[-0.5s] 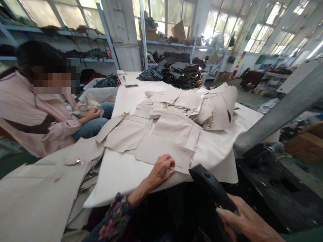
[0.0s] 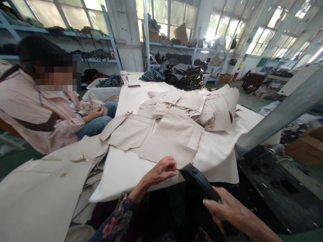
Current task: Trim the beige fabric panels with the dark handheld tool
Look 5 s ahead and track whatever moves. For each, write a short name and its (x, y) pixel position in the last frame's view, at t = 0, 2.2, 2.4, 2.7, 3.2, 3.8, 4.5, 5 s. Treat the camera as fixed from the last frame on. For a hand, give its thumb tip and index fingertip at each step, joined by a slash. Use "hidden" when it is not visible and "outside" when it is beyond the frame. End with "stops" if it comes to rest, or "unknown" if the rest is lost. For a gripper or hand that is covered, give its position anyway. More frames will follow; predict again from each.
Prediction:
dark handheld thread trimmer: (203, 188) (217, 204) (230, 207) (222, 195) (213, 181) (203, 167) (209, 166) (226, 173)
beige fabric panel with flap and zipper: (171, 143) (179, 153) (178, 151) (176, 137) (173, 146) (172, 146) (171, 147) (168, 156)
left hand: (178, 174)/(174, 175) (178, 154)/(179, 150) (186, 159)/(187, 152) (185, 144)/(186, 145) (181, 171)/(184, 165) (181, 171)/(183, 164) (181, 171)/(183, 163) (173, 172)/(173, 178)
right hand: (203, 202)/(208, 206) (227, 232)/(223, 228) (246, 237)/(236, 229) unknown

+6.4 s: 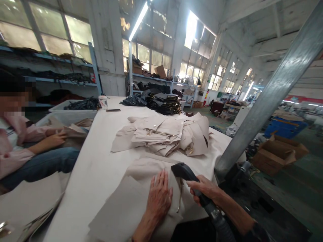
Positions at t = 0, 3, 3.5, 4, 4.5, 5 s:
dark handheld thread trimmer: (191, 179) hidden hidden outside (182, 229) (155, 205)
beige fabric panel with flap and zipper: (139, 198) hidden hidden hidden (113, 204) (110, 205)

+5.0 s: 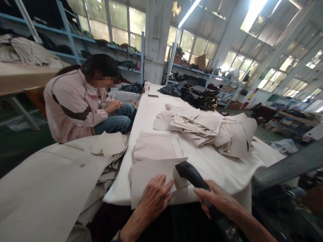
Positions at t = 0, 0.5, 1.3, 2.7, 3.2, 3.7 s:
dark handheld thread trimmer: (196, 178) (206, 173) (156, 178) hidden hidden (237, 207)
beige fabric panel with flap and zipper: (157, 165) (159, 165) (155, 161) (162, 163) (164, 137) (173, 163)
left hand: (170, 193)/(174, 181) (170, 193)/(174, 181) (150, 207)/(156, 194) (169, 171)/(168, 163) (178, 145)/(180, 144) (186, 186)/(185, 177)
right hand: (193, 188)/(199, 197) (205, 183)/(212, 195) (155, 190)/(164, 199) unknown

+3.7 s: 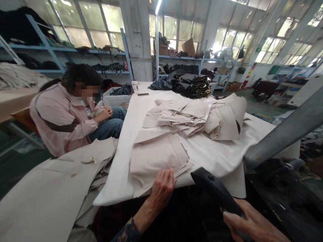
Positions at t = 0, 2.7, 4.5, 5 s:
dark handheld thread trimmer: (217, 190) (185, 156) hidden hidden
beige fabric panel with flap and zipper: (159, 158) (155, 169) hidden hidden
left hand: (174, 177)/(173, 169) (160, 144)/(167, 142) unknown
right hand: (222, 211)/(224, 220) (184, 168)/(188, 174) unknown

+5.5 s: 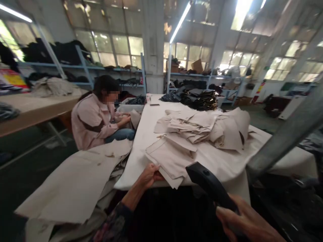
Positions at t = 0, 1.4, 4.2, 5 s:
dark handheld thread trimmer: (212, 187) (195, 186) hidden hidden
beige fabric panel with flap and zipper: (171, 158) (170, 158) (147, 135) (147, 135)
beige fabric panel with flap and zipper: (196, 120) (196, 120) (199, 118) (197, 142)
left hand: (163, 162)/(166, 164) (163, 166)/(162, 170) (188, 119)/(186, 118) (173, 139)/(175, 142)
right hand: (212, 204)/(219, 216) (196, 200)/(203, 209) unknown

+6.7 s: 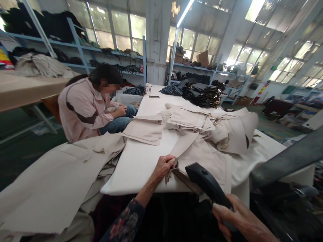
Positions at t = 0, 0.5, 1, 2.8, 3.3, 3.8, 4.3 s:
dark handheld thread trimmer: (209, 185) (272, 214) outside hidden hidden (203, 184) (209, 168)
beige fabric panel with flap and zipper: (203, 161) (199, 165) (198, 165) (201, 174) (197, 167) (198, 163) (200, 180)
left hand: (176, 160)/(179, 163) (179, 170)/(181, 168) (214, 199)/(217, 208) (164, 172)/(171, 167) (162, 161)/(161, 158) (168, 159)/(164, 161) (169, 160)/(164, 162)
right hand: (211, 201)/(218, 215) (274, 238)/outside outside unknown

